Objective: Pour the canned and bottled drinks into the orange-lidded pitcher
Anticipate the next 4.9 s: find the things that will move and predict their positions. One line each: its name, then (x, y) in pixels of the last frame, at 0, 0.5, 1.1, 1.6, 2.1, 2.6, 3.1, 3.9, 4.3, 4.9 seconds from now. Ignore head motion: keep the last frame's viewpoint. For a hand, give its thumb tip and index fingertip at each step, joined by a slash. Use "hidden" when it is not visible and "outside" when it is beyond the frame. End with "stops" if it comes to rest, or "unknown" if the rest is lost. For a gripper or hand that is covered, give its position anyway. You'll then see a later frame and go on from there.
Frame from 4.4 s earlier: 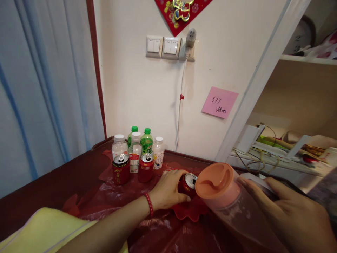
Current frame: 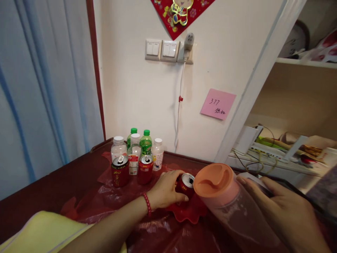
clear pitcher with orange lid: (233, 209) (236, 203) (244, 195) (243, 189) (239, 190) (243, 193) stops
left hand: (188, 202)/(188, 178) (186, 198)/(186, 175) (186, 191)/(184, 171) (186, 187)/(184, 168) (186, 186)/(184, 168) (186, 187)/(183, 169) (185, 189)/(183, 172) (187, 194)/(187, 172) (179, 175)/(177, 154) (177, 153)/(171, 142)
right hand: (240, 179)/(247, 184) (247, 174)/(255, 191) (266, 169)/(272, 192) (267, 169)/(268, 189) (266, 174)/(259, 182) (276, 179)/(262, 179) outside (204, 178)/(208, 177) (184, 195)/(196, 165) (178, 187)/(193, 162)

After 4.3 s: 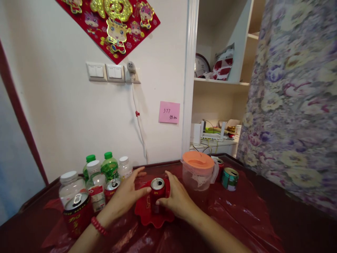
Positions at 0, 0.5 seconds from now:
left hand: (149, 187)/(145, 168) (138, 168)/(133, 159)
right hand: (159, 204)/(165, 171) (152, 199)/(161, 169)

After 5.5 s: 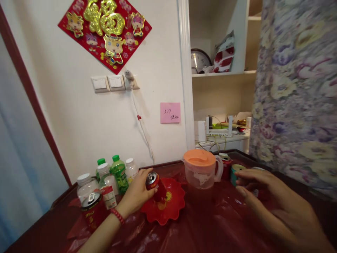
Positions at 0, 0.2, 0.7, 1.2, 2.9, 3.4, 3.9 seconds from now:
clear pitcher with orange lid: (200, 178) (200, 178) (200, 178) (200, 176) (182, 175) (181, 179) (181, 183)
left hand: (154, 187)/(154, 169) (157, 188)/(155, 170) (157, 187)/(156, 172) (158, 190)/(154, 174) (158, 195)/(157, 178) (160, 198)/(157, 179) (163, 199)/(159, 179)
right hand: (242, 189)/(238, 177) (240, 174)/(240, 166) (224, 156)/(225, 154) (216, 158)/(213, 158) (207, 150)/(216, 162) unknown

